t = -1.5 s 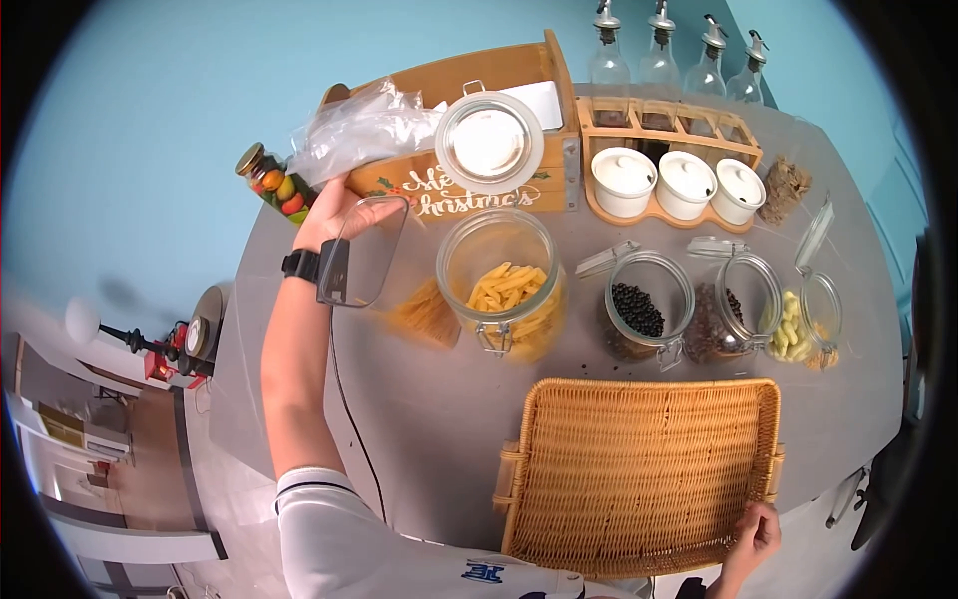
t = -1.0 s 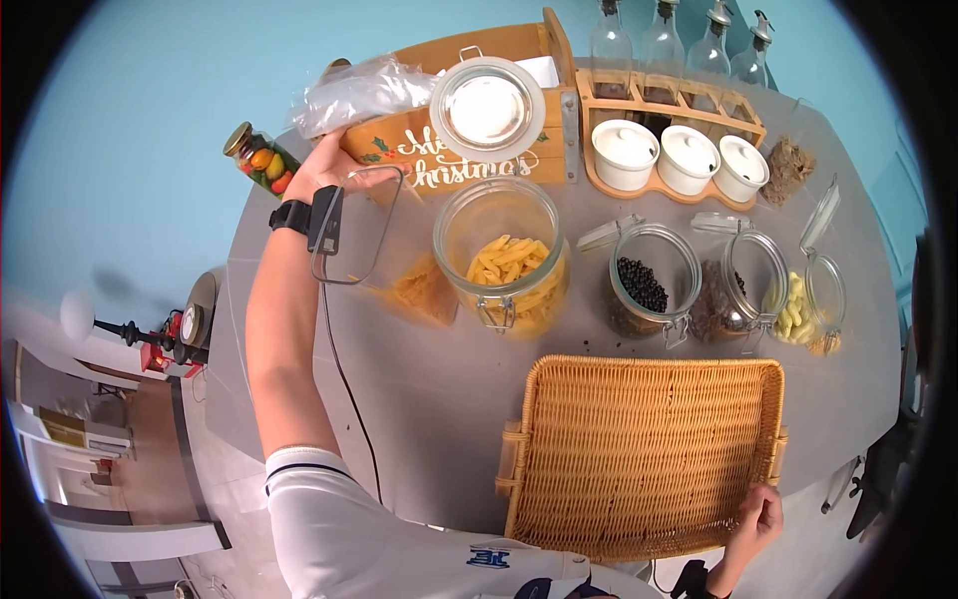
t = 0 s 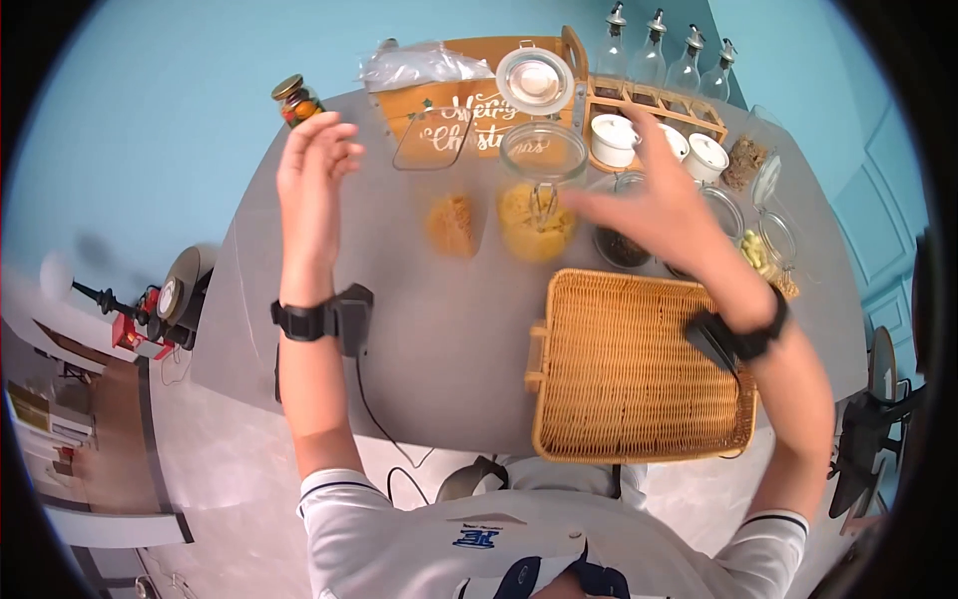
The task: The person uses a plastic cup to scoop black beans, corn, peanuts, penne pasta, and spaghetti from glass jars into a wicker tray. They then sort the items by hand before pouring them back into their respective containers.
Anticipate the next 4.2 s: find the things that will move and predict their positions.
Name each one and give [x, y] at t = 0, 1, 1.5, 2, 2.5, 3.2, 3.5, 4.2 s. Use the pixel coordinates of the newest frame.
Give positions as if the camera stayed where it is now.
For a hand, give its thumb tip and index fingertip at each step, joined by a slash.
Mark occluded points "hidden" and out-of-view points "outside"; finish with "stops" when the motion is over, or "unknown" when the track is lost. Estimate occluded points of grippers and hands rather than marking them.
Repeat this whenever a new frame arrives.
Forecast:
large glass jar with clip lid: [539, 192] [539, 202] [532, 292] [513, 337] [533, 327] [507, 272] [495, 271] [497, 319]
penne pasta: [536, 219] [532, 229] [517, 287] [504, 328] [517, 324] [501, 276] [483, 287] [463, 337]
left hand: [331, 134]/[340, 121] [551, 296]/[472, 211] [545, 340]/[451, 237] [530, 364]/[433, 296] [535, 363]/[460, 267] [546, 336]/[446, 249] [377, 291]/[434, 249] [402, 345]/[451, 309]
right hand: [595, 220]/[645, 133] [521, 207]/[574, 95] [511, 374]/[562, 173] [591, 249]/[593, 149] [495, 173]/[484, 119] [491, 321]/[516, 171] [506, 318]/[525, 126] [506, 300]/[556, 104]

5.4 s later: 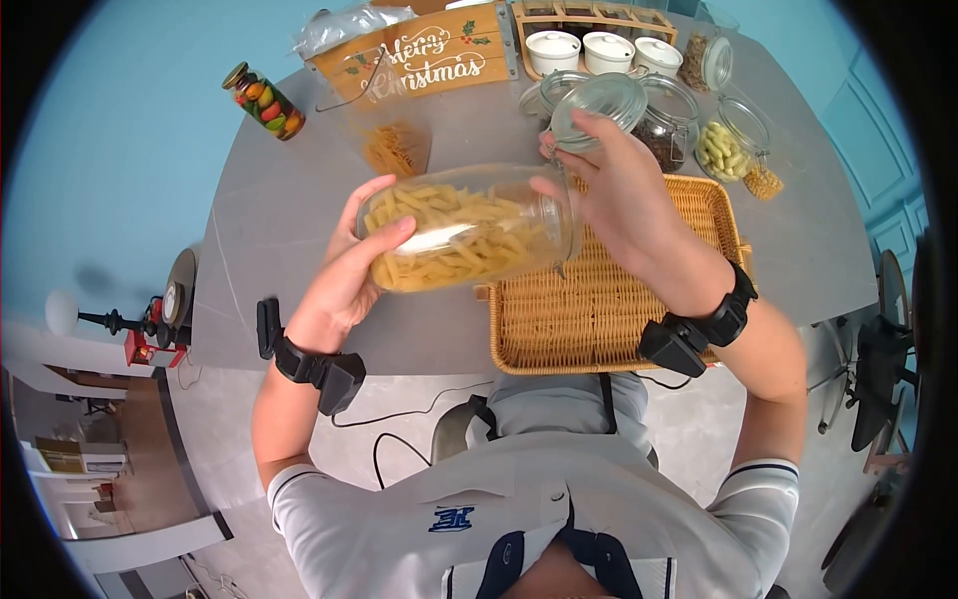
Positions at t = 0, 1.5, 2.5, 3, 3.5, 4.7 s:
large glass jar with clip lid: [467, 229] [500, 211] [504, 197] [497, 182] [491, 174] [446, 90]
penne pasta: [449, 235] [511, 226] [559, 263] [578, 285] [589, 268] [589, 268]
left hand: [409, 219]/[396, 180] [476, 199]/[430, 143] [483, 195]/[446, 107] [487, 175]/[448, 84] [419, 176]/[395, 107] [453, 154]/[409, 111]
right hand: [576, 112]/[565, 120] [629, 152]/[608, 144] [644, 167]/[621, 161] [646, 164]/[617, 152] [622, 88]/[601, 74] [461, 82]/[479, 59]

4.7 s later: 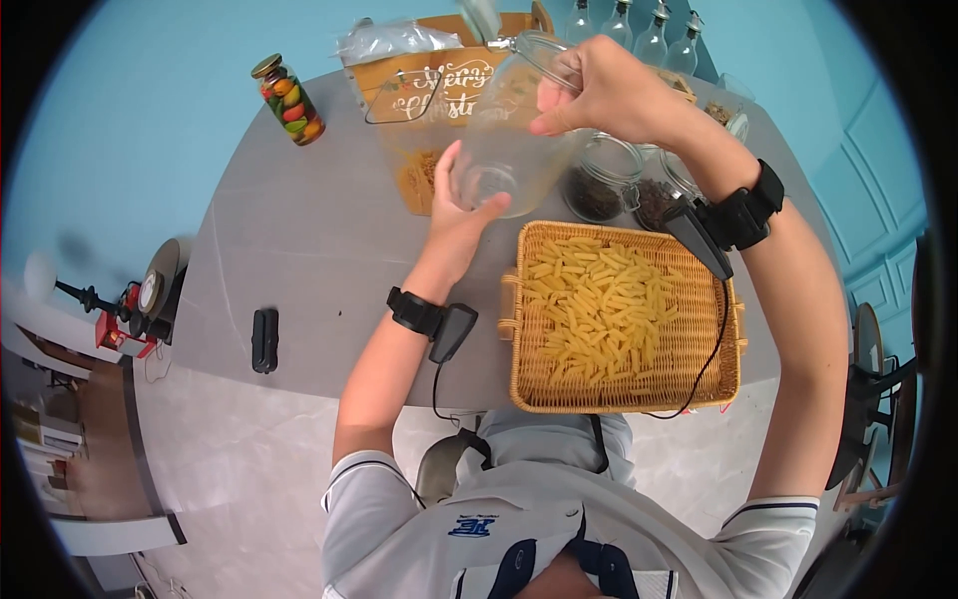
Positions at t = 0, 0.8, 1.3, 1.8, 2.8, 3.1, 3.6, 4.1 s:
clear rectangular plastic container: [415, 138] [415, 138] [415, 138] [415, 138] [367, 234] [527, 281] [618, 270] [644, 270]
bunch of spaghetti: [421, 180] [421, 180] [421, 180] [421, 180] [373, 257] [487, 294] [551, 286] [582, 291]
left hand: [508, 195]/[459, 142] [537, 182]/[466, 131] [545, 186]/[471, 130] [445, 193]/[375, 166] [399, 285]/[337, 228] [472, 303]/[443, 236] [544, 306]/[572, 227] [563, 307]/[606, 226]
right hand: [538, 129]/[557, 110] [525, 158]/[532, 137] [534, 161]/[541, 143] [539, 162]/[541, 140] [587, 198]/[566, 156] [655, 267]/[646, 215] [592, 293]/[576, 281] [604, 271]/[570, 260]

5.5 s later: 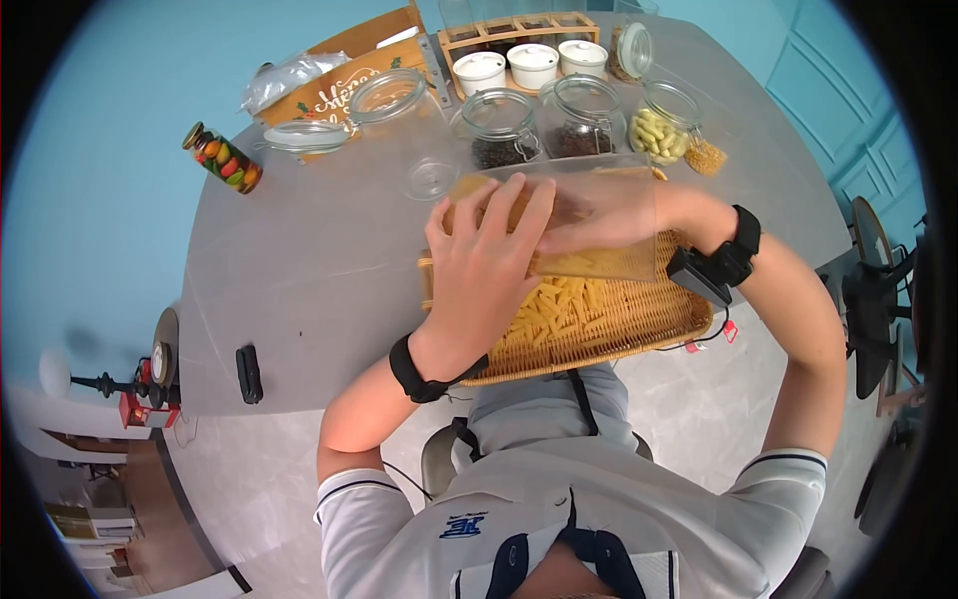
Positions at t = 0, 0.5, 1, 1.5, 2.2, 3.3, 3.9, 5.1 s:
clear rectangular plastic container: [554, 220] [573, 219] [575, 220] [586, 225] [603, 233] [610, 239] [518, 212] [600, 232]
bunch of spaghetti: [536, 240] [564, 249] [567, 250] [575, 248] [593, 247] [620, 275] [496, 258] [608, 258]
left hand: [522, 268]/[545, 187] [540, 270]/[563, 188] [547, 266]/[574, 196] [566, 243]/[592, 202] [586, 244]/[617, 215] [569, 282]/[599, 203] [480, 276]/[467, 180] [585, 244]/[618, 210]
right hand: [534, 249]/[502, 208] [550, 244]/[521, 213] [549, 260]/[530, 229] [565, 265]/[542, 225] [578, 260]/[560, 210] [587, 261]/[569, 235] [458, 238]/[460, 232] [579, 269]/[565, 219]

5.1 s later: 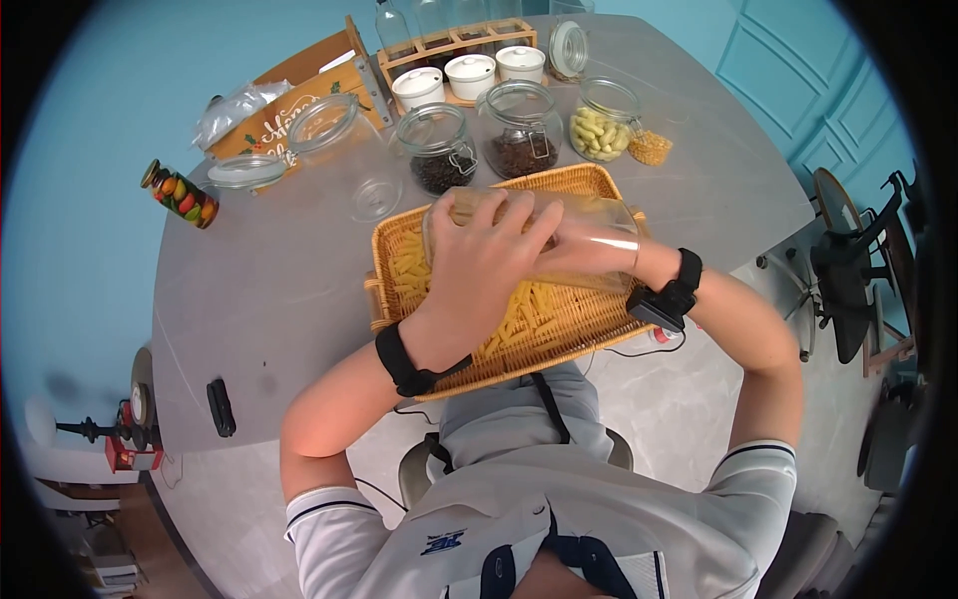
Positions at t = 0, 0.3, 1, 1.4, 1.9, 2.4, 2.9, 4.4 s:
clear rectangular plastic container: [534, 237] [544, 240] [560, 235] [566, 236] [565, 227] [551, 221] [541, 228] [468, 237]
bunch of spaghetti: [546, 262] [554, 266] [572, 254] [579, 255] [577, 254] [568, 247] [564, 253] [528, 247]
left hand: [521, 250]/[550, 212] [525, 253]/[565, 211] [536, 233]/[587, 207] [534, 229]/[593, 206] [548, 229]/[596, 205] [536, 216]/[578, 198] [523, 221]/[567, 201] [434, 239]/[493, 203]
right hand: [518, 276]/[502, 227] [530, 271]/[516, 229] [576, 264]/[564, 218] [587, 273]/[583, 225] [580, 271]/[583, 227] [591, 279]/[586, 232] [589, 297]/[574, 238] [578, 280]/[565, 227]

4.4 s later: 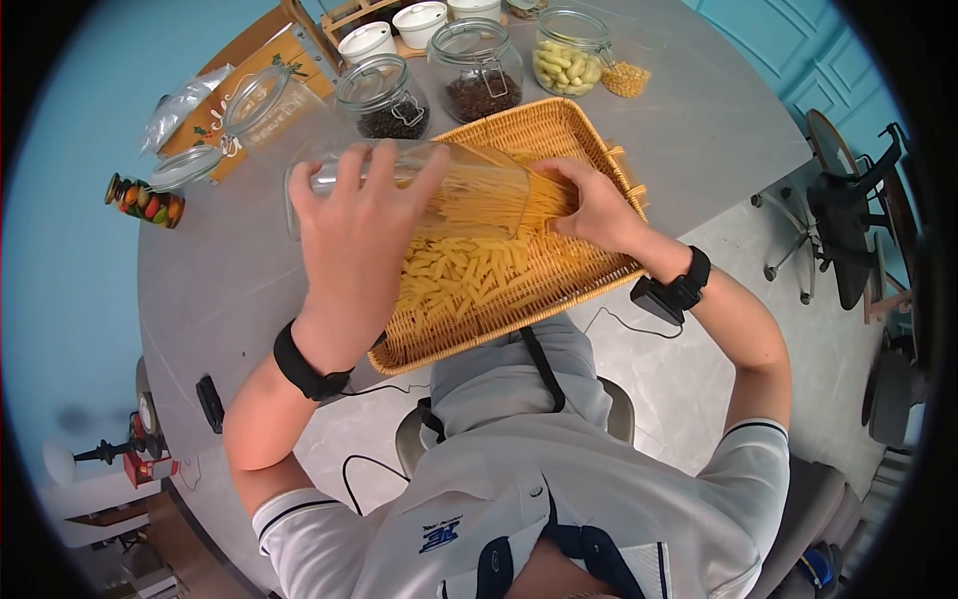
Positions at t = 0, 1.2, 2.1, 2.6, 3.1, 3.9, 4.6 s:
clear rectangular plastic container: [412, 192] [321, 244] [309, 279] [301, 265] [257, 267] [220, 258] [215, 229]
bunch of spaghetti: [491, 195] [487, 201] [501, 192] [507, 209] [504, 204] [521, 205] [521, 205]
left hand: [375, 200]/[435, 149] [271, 295]/[303, 213] [279, 342]/[279, 257] [279, 329]/[253, 252] [260, 334]/[210, 286] [237, 289]/[194, 279] [237, 237]/[192, 255]
right hand: [555, 226]/[535, 168] [549, 228]/[520, 159] [482, 239]/[443, 223] [497, 232]/[465, 200] [490, 242]/[464, 217] [601, 201]/[594, 181] [591, 275]/[589, 263]

